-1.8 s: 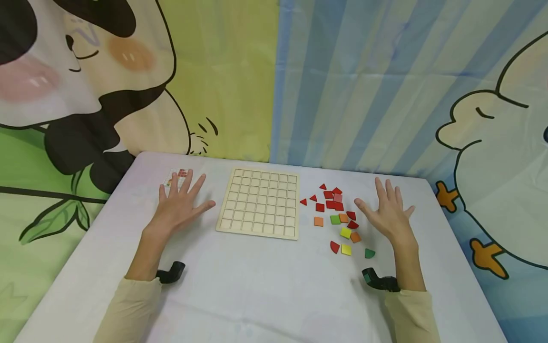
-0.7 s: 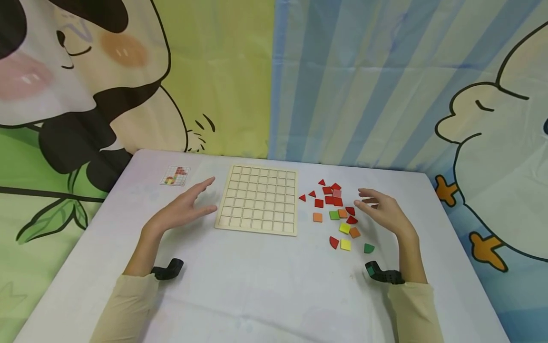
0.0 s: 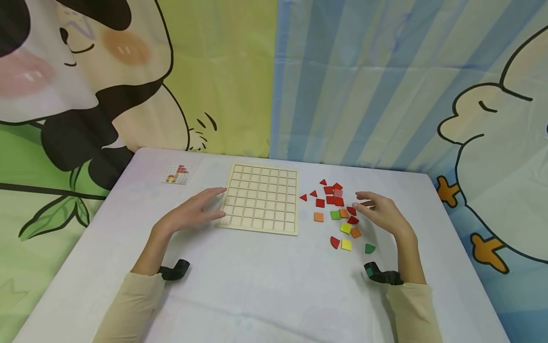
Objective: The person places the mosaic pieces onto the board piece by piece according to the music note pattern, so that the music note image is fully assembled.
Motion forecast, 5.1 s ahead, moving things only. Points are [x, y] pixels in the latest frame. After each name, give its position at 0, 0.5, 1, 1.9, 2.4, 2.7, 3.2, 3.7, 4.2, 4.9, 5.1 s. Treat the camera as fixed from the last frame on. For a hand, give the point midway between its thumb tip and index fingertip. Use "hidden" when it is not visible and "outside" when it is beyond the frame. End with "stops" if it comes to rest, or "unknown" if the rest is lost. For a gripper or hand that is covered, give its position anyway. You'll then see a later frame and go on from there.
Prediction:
red quarter-circle tile: [353, 220] [353, 220] [353, 220] [353, 220] [354, 216] [354, 214] [353, 213] [347, 207] [345, 199] [295, 212] [275, 211]
left hand: [222, 202] [220, 207] [221, 214] stops
right hand: [352, 202] [347, 208] [348, 212] [349, 216] [350, 221] [350, 221] [348, 219] [339, 211] [333, 201] [291, 210] [271, 211]

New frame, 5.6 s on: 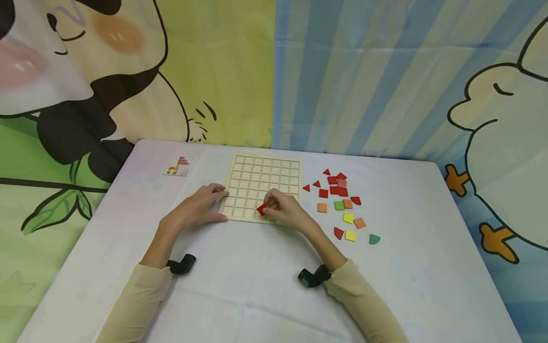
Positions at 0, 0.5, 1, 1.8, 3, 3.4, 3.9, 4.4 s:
right hand: [261, 209] [256, 214] [255, 213] [255, 213] [255, 216] [256, 214] [250, 212] [263, 204]

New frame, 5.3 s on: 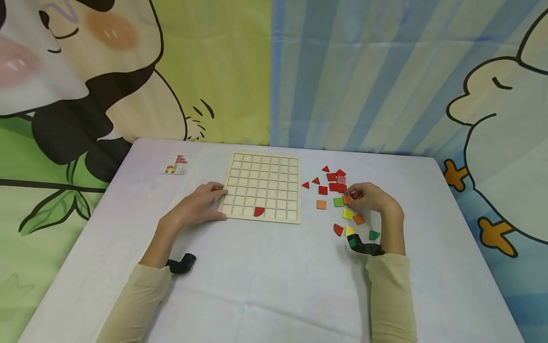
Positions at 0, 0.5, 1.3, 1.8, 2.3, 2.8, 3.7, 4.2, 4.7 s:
orange square tile: [347, 200] [347, 199] [264, 200] [262, 201] stops
right hand: [345, 202] [344, 201] [261, 203] [258, 205] [257, 207] [256, 207] [281, 192] [351, 192] [340, 203]

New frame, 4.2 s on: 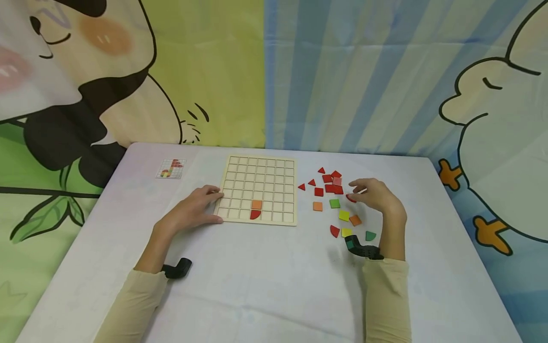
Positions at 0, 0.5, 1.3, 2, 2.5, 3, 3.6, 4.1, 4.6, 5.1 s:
green square tile: [335, 204] [335, 204] [332, 190] [271, 194] [257, 196] stops
orange square tile: [318, 206] [318, 206] [318, 206] [318, 206] [318, 206] [318, 206] [318, 206] [318, 206] [317, 208] [305, 199]
right hand: [346, 193] [336, 204] [331, 191] [272, 193] [255, 194] [253, 203] [298, 201] [314, 209] [315, 212] [302, 203]

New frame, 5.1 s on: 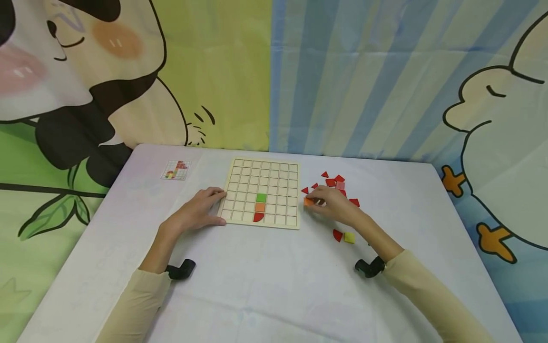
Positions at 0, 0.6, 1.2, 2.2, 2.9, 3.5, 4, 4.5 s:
orange square tile: [309, 202] [266, 190] stops
red square tile: [322, 196] [322, 196] [322, 196] [322, 196] [322, 196] [322, 196] [318, 191] [275, 178]
right hand: [305, 206] [262, 193] [258, 192] [305, 192] [324, 203] [319, 202] [313, 195] [270, 181]

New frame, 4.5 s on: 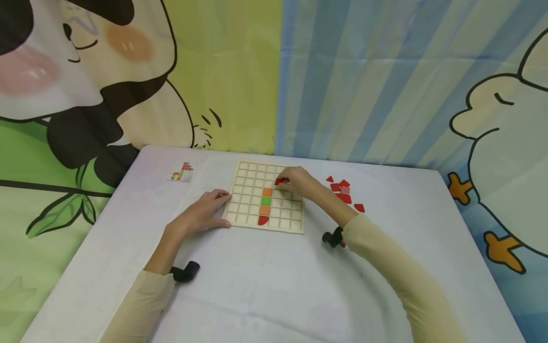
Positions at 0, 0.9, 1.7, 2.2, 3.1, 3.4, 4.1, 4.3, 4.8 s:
red square tile: [280, 181] [269, 183] stops
red square tile: [346, 199] [346, 199] [346, 199] [346, 199] [346, 199] [348, 202] [289, 170] [272, 174] [269, 176]
right hand: [276, 184] [263, 185] [268, 188] [309, 185] [348, 209] [347, 210] [287, 175] [268, 177] [265, 177]

